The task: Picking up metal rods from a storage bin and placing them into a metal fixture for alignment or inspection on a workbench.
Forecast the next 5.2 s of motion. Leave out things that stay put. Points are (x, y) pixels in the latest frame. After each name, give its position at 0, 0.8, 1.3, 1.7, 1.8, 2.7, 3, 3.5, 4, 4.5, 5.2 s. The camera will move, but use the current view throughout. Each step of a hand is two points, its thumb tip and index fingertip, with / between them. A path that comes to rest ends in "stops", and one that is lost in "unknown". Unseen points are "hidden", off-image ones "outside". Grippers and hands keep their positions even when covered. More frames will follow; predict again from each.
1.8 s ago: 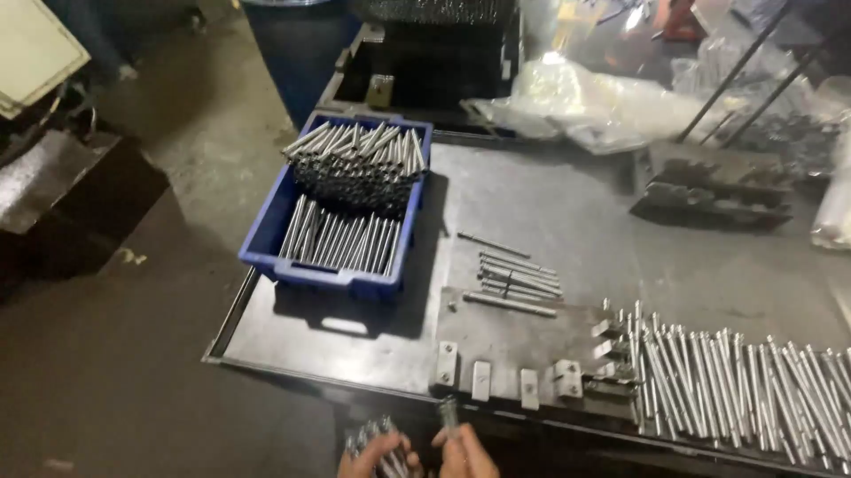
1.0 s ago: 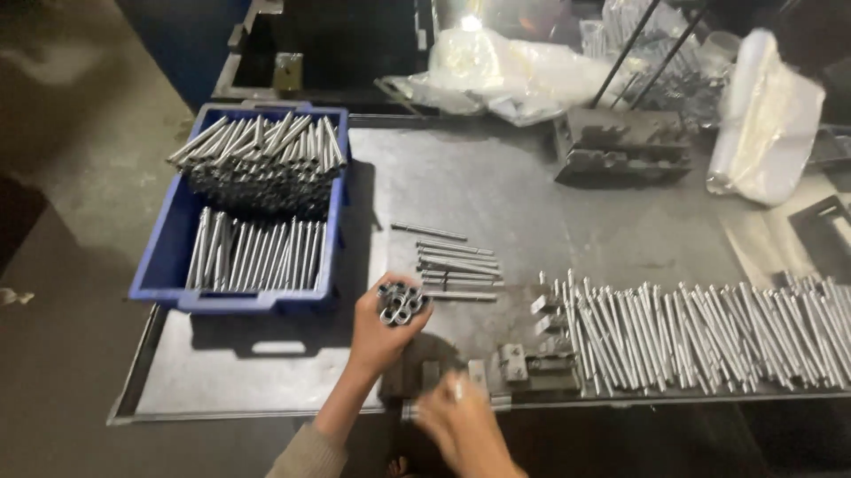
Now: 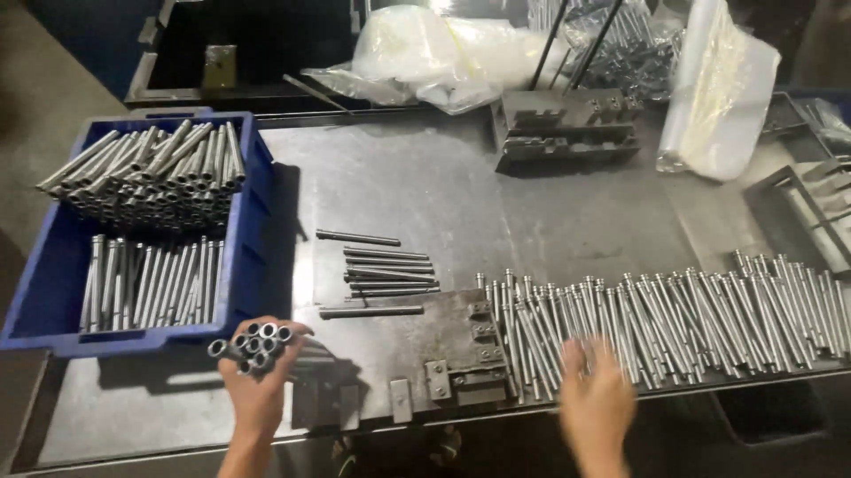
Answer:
bundle of metal rods: (255, 347) (284, 342) (281, 345) (264, 345) (267, 344) (259, 344) (273, 348) (272, 334) (263, 353) stops
metal rod: hidden (368, 459) (382, 408) (387, 402) (385, 416) (526, 368) (537, 326) hidden hidden hidden hidden
metal rod: hidden hidden hidden hidden hidden hidden hidden (345, 436) (391, 403) (513, 383) (481, 390)
left hand: (300, 338)/(293, 331) (324, 346)/(303, 328) (322, 343)/(307, 331) (308, 338)/(288, 328) (308, 338)/(289, 328) (304, 335)/(286, 324) (324, 344)/(294, 314) (308, 331)/(284, 313) (301, 342)/(291, 350) (290, 340)/(302, 345) (296, 337)/(292, 346)
right hand: (571, 343)/(574, 349) (381, 455)/(378, 436) (340, 420)/(329, 407) (343, 425)/(335, 412) (341, 435)/(340, 424) (525, 376)/(518, 403) (509, 327)/(535, 307) (356, 425)/(348, 413) (349, 417)/(335, 403) (514, 410)/(496, 413) (481, 400)/(481, 434)

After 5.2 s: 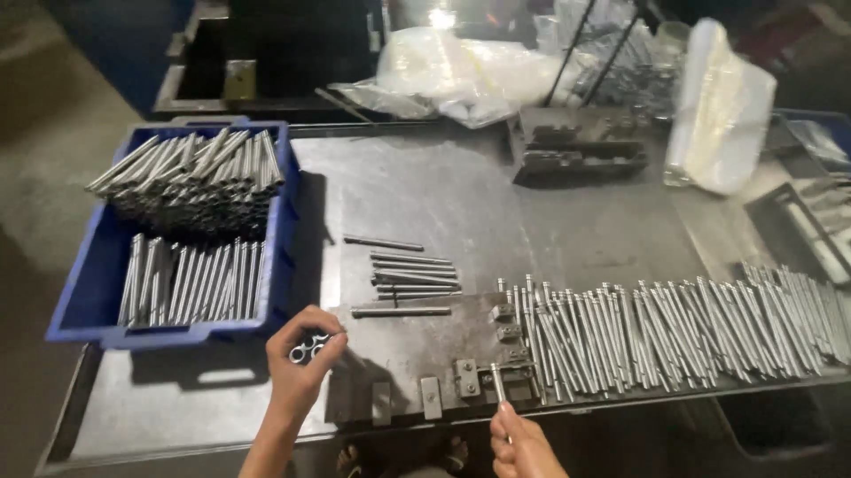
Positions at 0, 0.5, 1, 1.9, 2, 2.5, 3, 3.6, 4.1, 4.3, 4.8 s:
metal rod: (501, 394) (409, 283) (414, 296) stops
metal rod: hidden hidden hidden hidden hidden hidden hidden hidden (402, 360) (358, 463) (416, 392)
left hand: (344, 334)/(340, 342) (351, 334)/(345, 337) (347, 337)/(348, 338) (339, 334)/(339, 332) (338, 334)/(338, 332) (334, 335)/(334, 333) (335, 343)/(327, 339) (329, 346)/(320, 342) (347, 356)/(334, 348) (337, 350)/(331, 334) (341, 348)/(331, 340)
right hand: (504, 403)/(505, 436) (422, 281)/(417, 274) (433, 369)/(467, 295) (476, 381)/(531, 305) (480, 378)/(533, 302) (469, 381)/(513, 312) (429, 393)/(482, 322) (423, 406)/(474, 347) (373, 378)/(369, 371) (362, 457)/(357, 436) (378, 404)/(370, 392)

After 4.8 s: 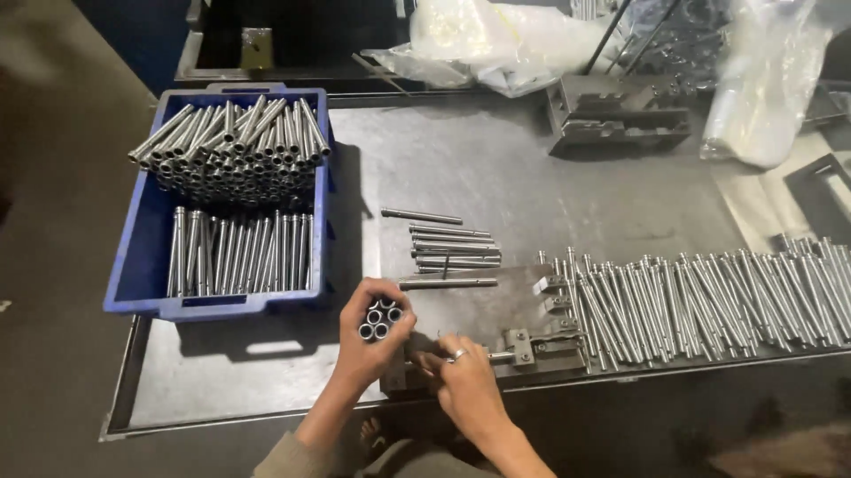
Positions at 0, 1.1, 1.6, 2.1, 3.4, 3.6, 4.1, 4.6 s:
bundle of metal rods: (379, 319) (377, 309) (380, 310) (382, 310) (371, 295) (364, 304) (387, 300) (370, 302)
metal rod: (465, 360) (565, 368) (550, 365) hidden hidden hidden hidden hidden
metal rod: hidden hidden hidden hidden (460, 372) (458, 358) (569, 366) (527, 389)
left hand: (411, 312)/(400, 304) (405, 301)/(395, 293) (410, 303)/(396, 284) (421, 304)/(402, 296) (398, 281)/(409, 288) (392, 284)/(405, 289) (420, 296)/(416, 290) (406, 289)/(371, 256)
right hand: (428, 370)/(420, 360) (566, 380)/(544, 405) (554, 365)/(554, 395) unknown

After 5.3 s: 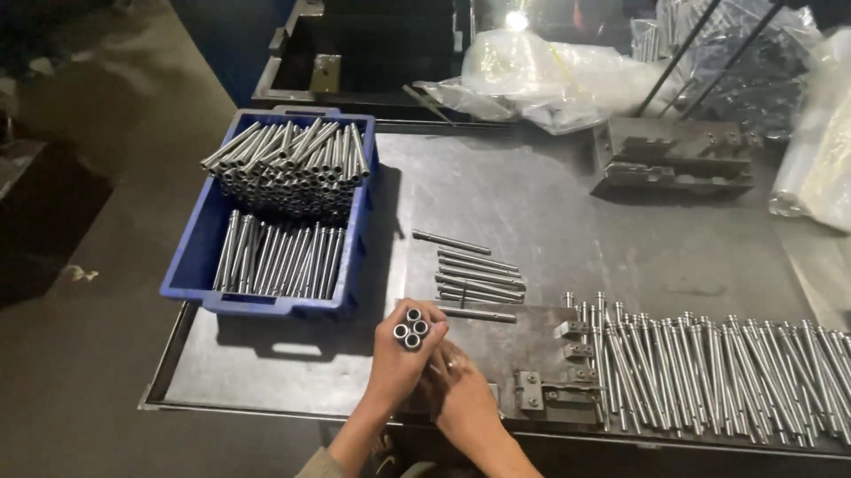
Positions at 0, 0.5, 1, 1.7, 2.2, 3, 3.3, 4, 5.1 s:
bundle of metal rods: (411, 329) (379, 324) (387, 320) (400, 325) (401, 325) (417, 329) (394, 321) (394, 330) (382, 312)
metal rod: hidden (547, 393) (449, 452) (519, 438) (565, 416) hidden hidden hidden hidden
metal rod: hidden hidden hidden hidden hidden (466, 328) (432, 444) (537, 435) (610, 391)
left hand: (446, 325)/(428, 330) (414, 318)/(403, 326) (422, 319)/(408, 326) (417, 323)/(422, 336) (420, 319)/(427, 329) (436, 321)/(458, 314) (410, 309)/(430, 303) (403, 316)/(430, 315) (404, 315)/(403, 313)
right hand: (440, 391)/(425, 344) (548, 402)/(561, 339) (469, 459)/(451, 448) (512, 444)/(517, 447) (564, 416)/(562, 448) (464, 337)/(451, 357) (448, 436)/(433, 436) (522, 432)/(528, 418) (619, 427)/(602, 424)

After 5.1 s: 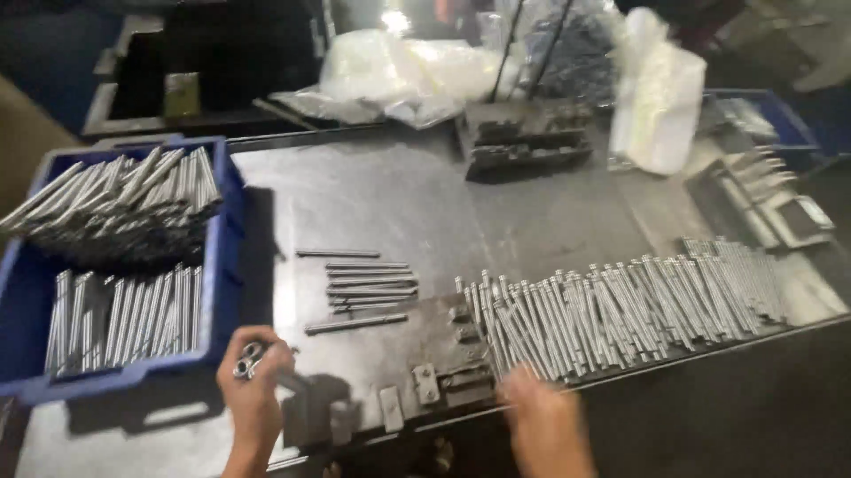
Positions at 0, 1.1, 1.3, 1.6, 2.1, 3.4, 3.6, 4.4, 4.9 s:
bundle of metal rods: (253, 360) (275, 356) (267, 369) (274, 363) (288, 366) (276, 381) (268, 393) (278, 389) (292, 382)
metal rod: hidden (375, 425) (371, 408) (485, 404) (476, 418) hidden hidden hidden hidden
metal rod: hidden hidden hidden hidden hidden (299, 451) outside (502, 400) (469, 407)
left hand: (279, 356)/(279, 354) (267, 363)/(297, 333) (265, 361)/(305, 342) (269, 367)/(307, 345) (290, 364)/(319, 351) (262, 358)/(312, 339) (263, 360)/(314, 367) (271, 363)/(316, 372) (286, 360)/(325, 370)
right hand: (521, 403)/(507, 405) (339, 434)/(336, 430) (345, 430)/(348, 431) (477, 431)/(469, 428) (478, 415)/(476, 449) (325, 448)/(311, 435) (357, 476)/(354, 462) (509, 424)/(492, 431) (475, 437)/(481, 457)

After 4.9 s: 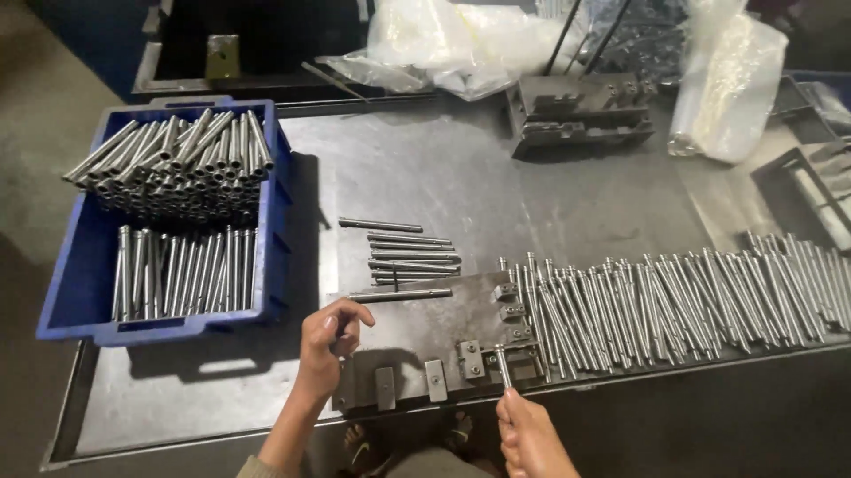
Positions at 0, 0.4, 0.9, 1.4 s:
metal rod: (505, 376) (596, 290) (581, 280) (581, 280)
metal rod: hidden hidden (346, 433) (417, 381)
left hand: (334, 315)/(369, 328) (317, 315)/(354, 326) (256, 354)/(315, 294) (286, 357)/(334, 344)
right hand: (506, 405)/(511, 423) (572, 330)/(613, 303) (356, 413)/(356, 410) (381, 391)/(368, 380)

